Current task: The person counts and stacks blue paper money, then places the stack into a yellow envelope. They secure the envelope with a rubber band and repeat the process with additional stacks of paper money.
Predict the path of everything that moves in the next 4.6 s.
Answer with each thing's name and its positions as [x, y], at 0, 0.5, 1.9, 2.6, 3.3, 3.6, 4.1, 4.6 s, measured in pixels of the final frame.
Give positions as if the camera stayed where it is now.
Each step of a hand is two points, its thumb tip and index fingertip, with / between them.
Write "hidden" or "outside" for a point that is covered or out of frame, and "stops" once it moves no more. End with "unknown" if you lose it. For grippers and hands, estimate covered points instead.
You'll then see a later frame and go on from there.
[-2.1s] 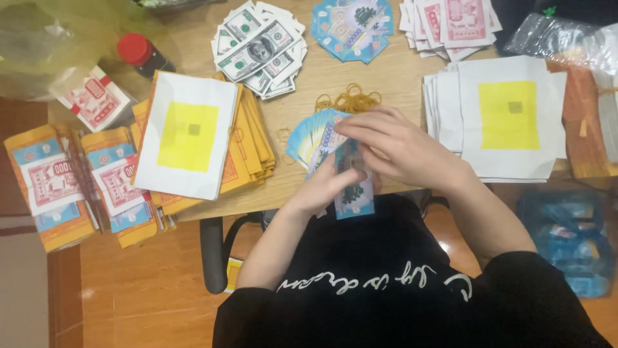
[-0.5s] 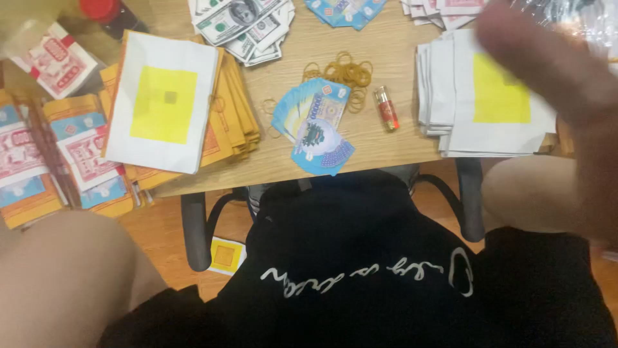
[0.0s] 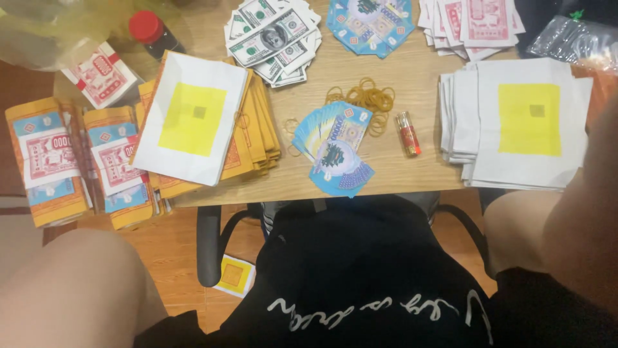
stack of blue paper money: [335, 148] [335, 148] [333, 162] [356, 137] [358, 98] [361, 102] [354, 96] [351, 101]
left hand: [261, 140]/[266, 135] [298, 186]/[315, 179] [341, 176]/[341, 162] [346, 154]/[322, 126] [368, 107]/[368, 93] [365, 104]/[369, 91] [379, 100]/[351, 84] [370, 98]/[347, 90]

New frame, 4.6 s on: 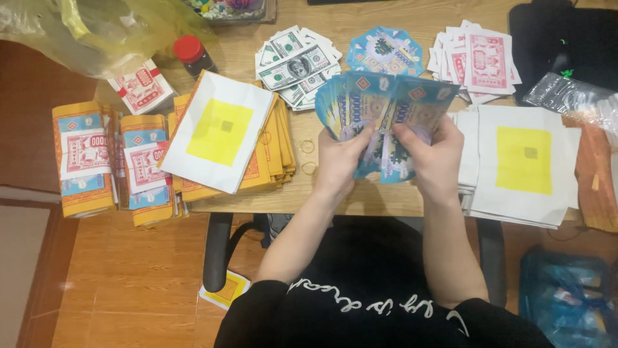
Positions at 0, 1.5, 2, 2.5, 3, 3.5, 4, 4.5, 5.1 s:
stack of blue paper money: [367, 121] [346, 132] [347, 134] [338, 138] [313, 136] [330, 145] [355, 140] [360, 149] [358, 151]
small batch of blue banknotes: hidden [402, 100] [402, 114] [401, 119] [344, 122] [391, 56] stops
small batch of blue banknotes: hidden hidden hidden hidden hidden hidden [396, 101] [394, 144] [405, 141]
left hand: [385, 120]/[364, 112] [346, 120]/[341, 117] [363, 124]/[350, 122] [339, 123]/[334, 126] [338, 121]/[318, 117] [336, 128]/[335, 120] [356, 126]/[356, 119] [372, 135]/[364, 126] [362, 133]/[359, 130]
right hand: [389, 125]/[407, 110] [382, 106]/[385, 106] [393, 109]/[399, 102] [396, 111]/[399, 103] [358, 146]/[363, 128] [417, 50]/[422, 48] [380, 120]/[391, 122] [390, 132]/[393, 126] [396, 131]/[399, 122]

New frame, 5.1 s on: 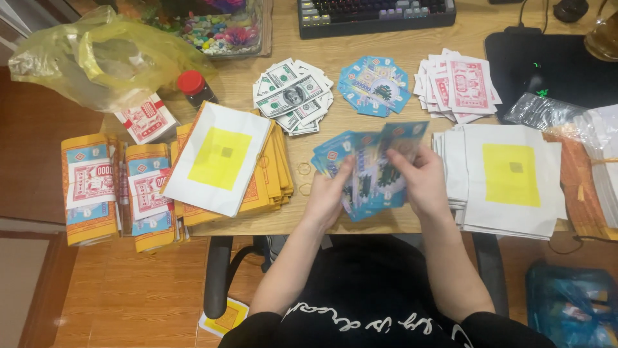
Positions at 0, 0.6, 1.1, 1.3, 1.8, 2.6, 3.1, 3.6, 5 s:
stack of blue paper money: [352, 174] [353, 177] [318, 167] [320, 165] [331, 171] [343, 165] [337, 164] [344, 170] [334, 168]
small batch of blue banknotes: [396, 162] [391, 151] [340, 149] [371, 114] [380, 85] [373, 86] [373, 86] [373, 86] hidden
small batch of blue banknotes: hidden hidden hidden hidden hidden [382, 157] [390, 152] [381, 146] [369, 88]
left hand: [355, 157]/[353, 154] [365, 160]/[359, 156] [333, 152]/[321, 142] [318, 149]/[321, 140] [330, 153]/[336, 144] [360, 152]/[352, 151] [353, 149]/[350, 154] [367, 152]/[360, 156] [345, 149]/[344, 147]
right hand: [387, 154]/[389, 145] [398, 150]/[397, 134] [367, 169]/[367, 158] [381, 124]/[383, 118] [382, 94]/[385, 103] [371, 143]/[375, 142] [373, 139]/[379, 132] [384, 142]/[392, 123] [349, 166]/[350, 130]

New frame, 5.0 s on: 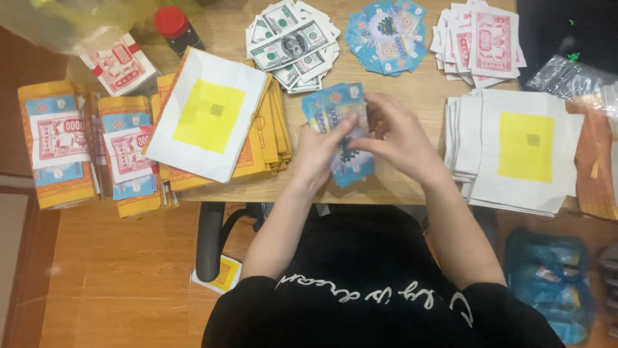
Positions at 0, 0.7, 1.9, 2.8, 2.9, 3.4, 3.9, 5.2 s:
stack of blue paper money: [340, 133] [338, 134] [366, 123] [310, 124] [316, 124] [333, 125] [340, 123] [361, 121]
small batch of blue banknotes: hidden [437, 94] [385, 113] [395, 21] [386, 29] stops
small batch of blue banknotes: hidden hidden hidden hidden hidden [414, 83] [387, 113] [373, 116]
left hand: [356, 113]/[353, 109] [356, 108]/[354, 115] [355, 133]/[358, 118] [317, 103]/[326, 104] [327, 105]/[332, 103] [348, 104]/[348, 109] [357, 107]/[351, 107] [355, 127]/[357, 115]
right hand: [357, 132]/[362, 90] [421, 91]/[426, 79] [395, 116]/[394, 89] [423, 15]/[428, 17] [427, 7]/[436, 6] [396, 78]/[400, 84] [382, 99]/[388, 95] [389, 113]/[384, 95]

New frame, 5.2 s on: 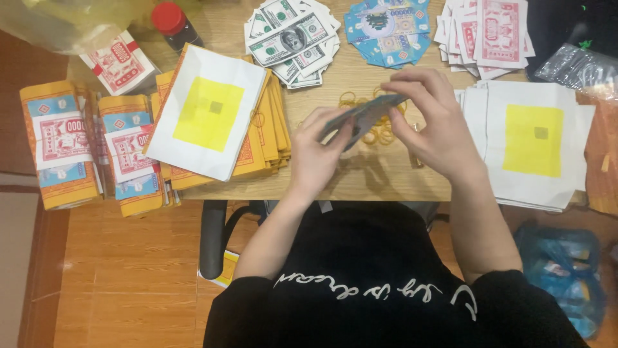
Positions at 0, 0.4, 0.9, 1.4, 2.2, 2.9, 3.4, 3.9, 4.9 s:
stack of blue paper money: [359, 118] [350, 130] [288, 102] [310, 110] [343, 133] [341, 128] [307, 128] [322, 128] [374, 134]
small batch of blue banknotes: [372, 112] [363, 126] [410, 8] [383, 27] [383, 27] [383, 27] [383, 27] hidden hidden
small batch of blue banknotes: hidden hidden hidden hidden [387, 113] [398, 109] [338, 103] [395, 26] [389, 31]
left hand: [353, 124]/[356, 112] [342, 129]/[357, 116] [307, 103]/[307, 94] [324, 96]/[320, 86] [356, 114]/[352, 114] [358, 101]/[357, 114] [323, 101]/[312, 95] [334, 108]/[313, 91] [379, 131]/[378, 144]
right hand: [388, 110]/[382, 91] [387, 115]/[382, 111] [441, 10]/[437, 1] unknown

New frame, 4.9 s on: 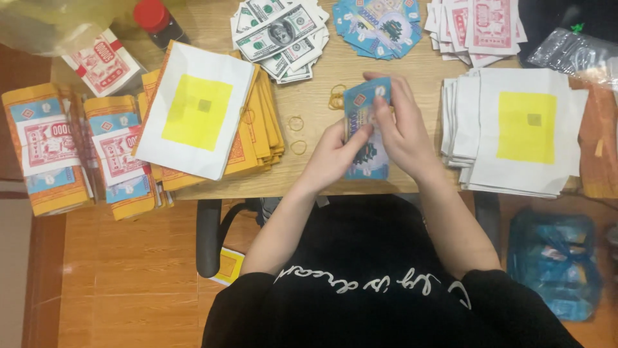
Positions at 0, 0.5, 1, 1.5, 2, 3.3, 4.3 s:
stack of blue paper money: [367, 129] [341, 145] [353, 150] [359, 105] [342, 123] [151, 72] hidden
left hand: [372, 126]/[372, 139] [348, 149]/[363, 150] [348, 167]/[365, 148] [353, 139]/[363, 140] [337, 136]/[334, 125] [136, 83]/[137, 57] [328, 140]/[332, 113]
right hand: [380, 96]/[370, 71] [349, 132]/[347, 122] [375, 128]/[369, 128] [363, 126]/[368, 119] [367, 144]/[363, 128] [379, 168]/[368, 159] unknown

